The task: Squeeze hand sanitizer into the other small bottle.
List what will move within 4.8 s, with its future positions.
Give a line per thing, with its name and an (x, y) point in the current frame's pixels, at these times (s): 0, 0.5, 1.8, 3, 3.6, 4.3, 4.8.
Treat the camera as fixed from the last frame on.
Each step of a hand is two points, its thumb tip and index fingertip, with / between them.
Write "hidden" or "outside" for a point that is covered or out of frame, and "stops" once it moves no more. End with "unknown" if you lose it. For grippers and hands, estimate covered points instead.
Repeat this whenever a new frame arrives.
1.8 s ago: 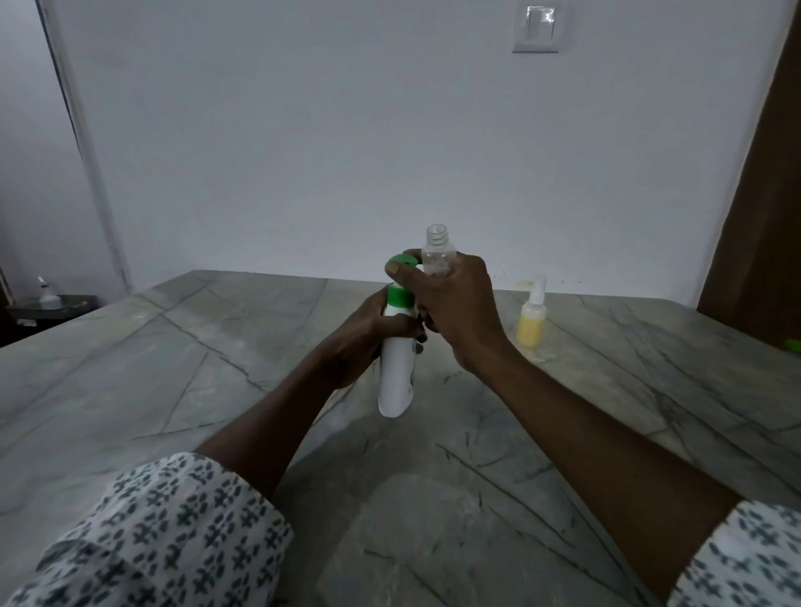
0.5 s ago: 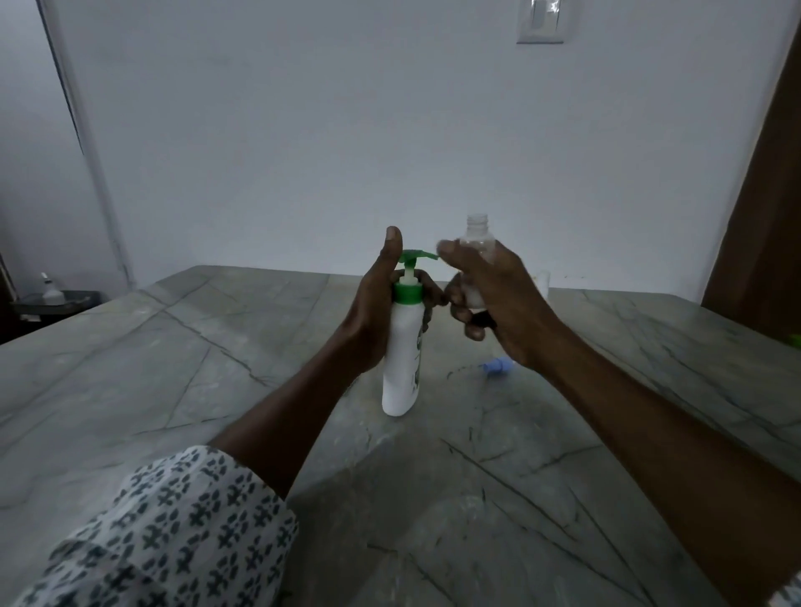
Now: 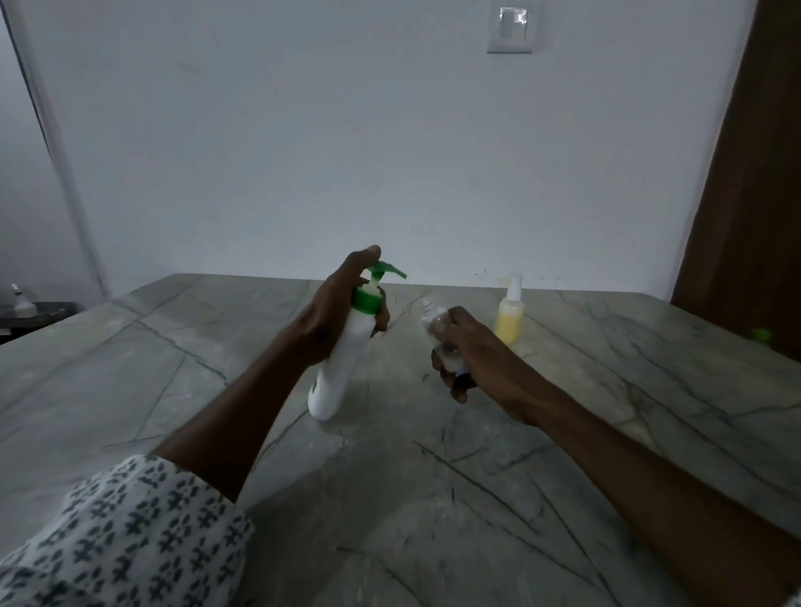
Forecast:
white sanitizer bottle with green pump: (347, 348) (347, 353) (349, 356) (355, 361) stops
small clear plastic bottle: (444, 337) (439, 321) (433, 323) (436, 337) stops
left hand: (374, 250)/(383, 311) (395, 261)/(402, 312) (395, 259)/(401, 322) (397, 275)/(402, 322) (400, 276)/(402, 326) (409, 267)/(403, 333) (393, 275)/(400, 329)
right hand: (433, 324)/(438, 344) (437, 334)/(431, 318) (439, 356)/(433, 337) (443, 366)/(436, 343) stops

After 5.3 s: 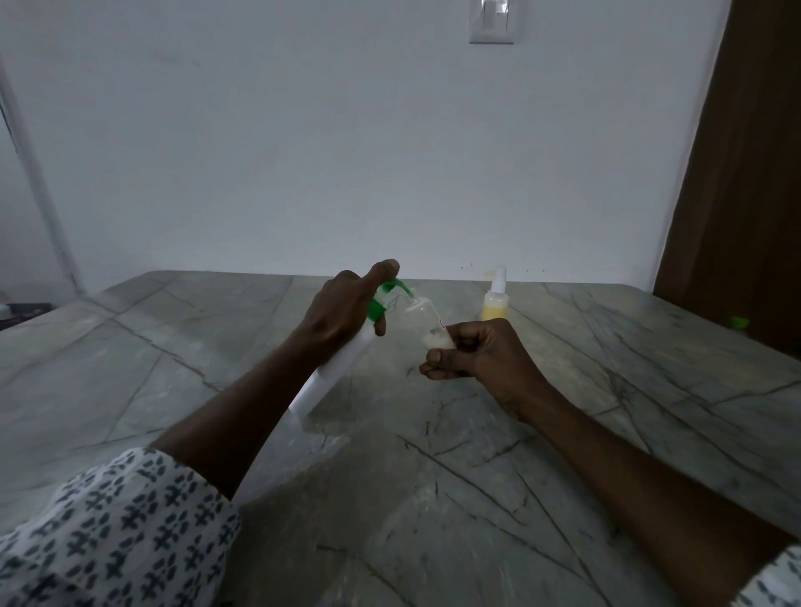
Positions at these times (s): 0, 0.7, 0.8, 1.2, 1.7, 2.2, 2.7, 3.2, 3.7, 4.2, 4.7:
left hand: (388, 260)/(386, 325) (387, 262)/(382, 325) (378, 269)/(383, 321) (384, 251)/(380, 325) (387, 259)/(382, 327) (378, 265)/(380, 329) (376, 267)/(379, 323) (385, 263)/(379, 326) (389, 256)/(380, 330) (377, 264)/(377, 325) (368, 275)/(374, 316)
right hand: (430, 358)/(426, 335) (431, 357)/(428, 336) (428, 359)/(426, 338) (431, 355)/(431, 336) (431, 347)/(427, 335) (427, 354)/(424, 336) (428, 355)/(426, 340) (428, 340)/(431, 352) (427, 349)/(427, 348) (422, 352)/(421, 349) (423, 355)/(423, 350)

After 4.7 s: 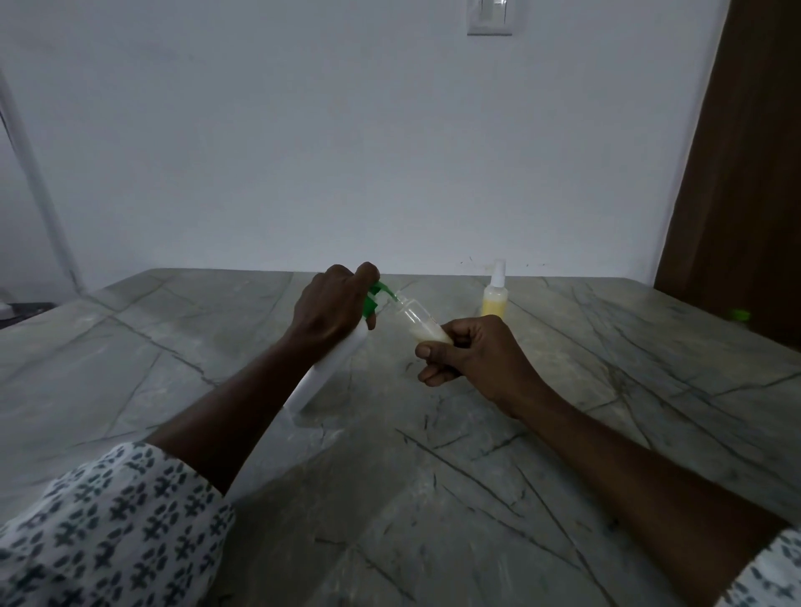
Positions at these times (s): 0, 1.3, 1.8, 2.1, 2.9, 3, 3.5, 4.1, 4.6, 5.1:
left hand: (366, 270)/(372, 311) (369, 267)/(372, 318) (385, 263)/(376, 323) (369, 270)/(372, 317) (388, 259)/(369, 323) (388, 260)/(367, 324) (373, 265)/(369, 319) (368, 272)/(367, 313) (373, 262)/(372, 315) (392, 255)/(374, 318)

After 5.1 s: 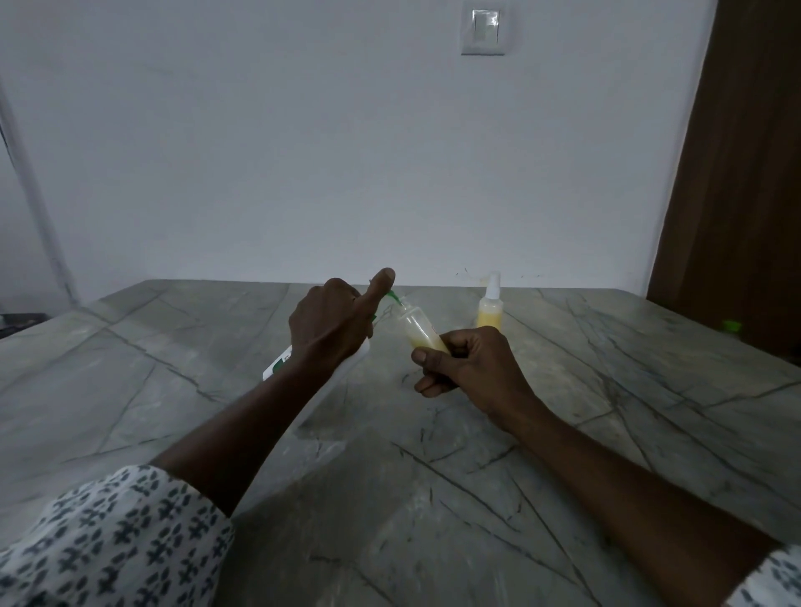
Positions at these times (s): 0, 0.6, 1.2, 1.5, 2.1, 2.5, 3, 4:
left hand: (388, 268)/(370, 330) (375, 268)/(368, 328) (365, 280)/(366, 326) (387, 267)/(368, 331) (369, 278)/(367, 327) (389, 270)/(370, 330) (381, 271)/(369, 328) (390, 274)/(370, 333)

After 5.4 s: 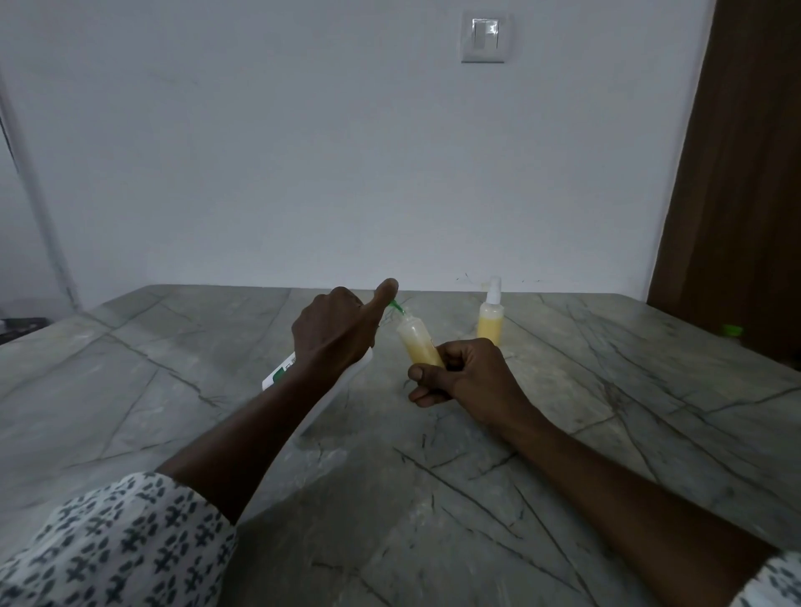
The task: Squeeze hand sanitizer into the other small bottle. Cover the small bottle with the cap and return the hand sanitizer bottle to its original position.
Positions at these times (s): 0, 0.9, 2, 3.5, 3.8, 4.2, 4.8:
white sanitizer bottle with green pump: (328, 359) (328, 360) (331, 358) (325, 347) (328, 347) (332, 336) (337, 335)
small clear plastic bottle: (419, 345) (417, 348) (414, 347) (423, 333) (427, 334) (436, 328) (428, 350)
left hand: (391, 281)/(370, 341) (391, 282)/(369, 341) (390, 282)/(374, 341) (337, 261)/(362, 294) (362, 340)/(356, 284) (364, 354)/(337, 303) (361, 359)/(329, 288)
right hand: (413, 369)/(416, 363) (409, 375)/(413, 369) (404, 373)/(408, 357) (410, 361)/(415, 345) (414, 360)/(419, 347) (421, 349)/(427, 343) (420, 371)/(427, 355)

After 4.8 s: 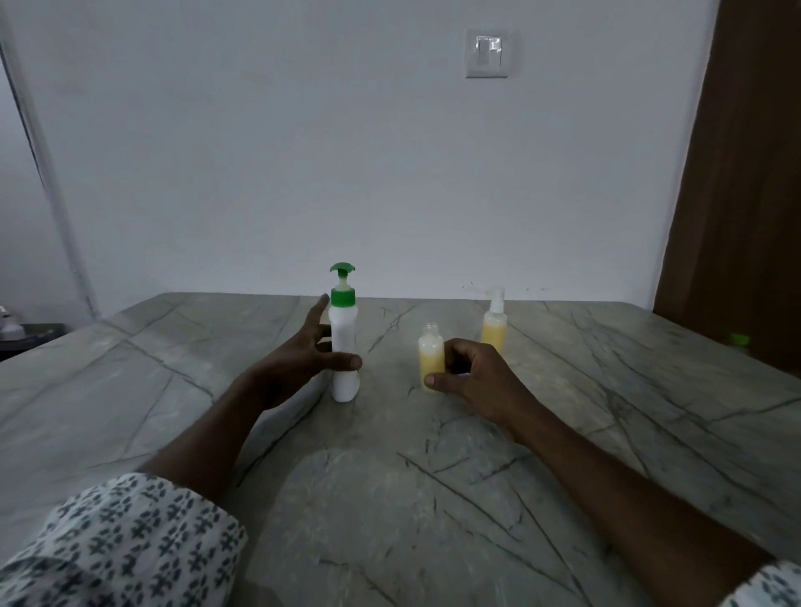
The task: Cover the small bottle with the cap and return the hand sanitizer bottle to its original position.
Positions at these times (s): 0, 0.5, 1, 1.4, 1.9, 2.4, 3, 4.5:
small clear plastic bottle: (432, 358) (427, 362) (420, 377) stops
blue spray cap with tube: hidden hidden (451, 385) (456, 379) (461, 262) (424, 284) (420, 332) (416, 338)
left hand: (366, 366)/(336, 297) (425, 334)/(404, 332) (431, 383)/(408, 373) (429, 380)/(408, 369) (430, 383)/(409, 372) (430, 382)/(408, 371) (431, 381)/(408, 374) (431, 379)/(406, 378)
right hand: (424, 378)/(430, 363) (417, 386)/(442, 381) (449, 379)/(438, 355) (464, 379)/(445, 358) (460, 276)/(458, 255) (424, 295)/(420, 273) (423, 343)/(420, 323) (417, 343)/(414, 332)

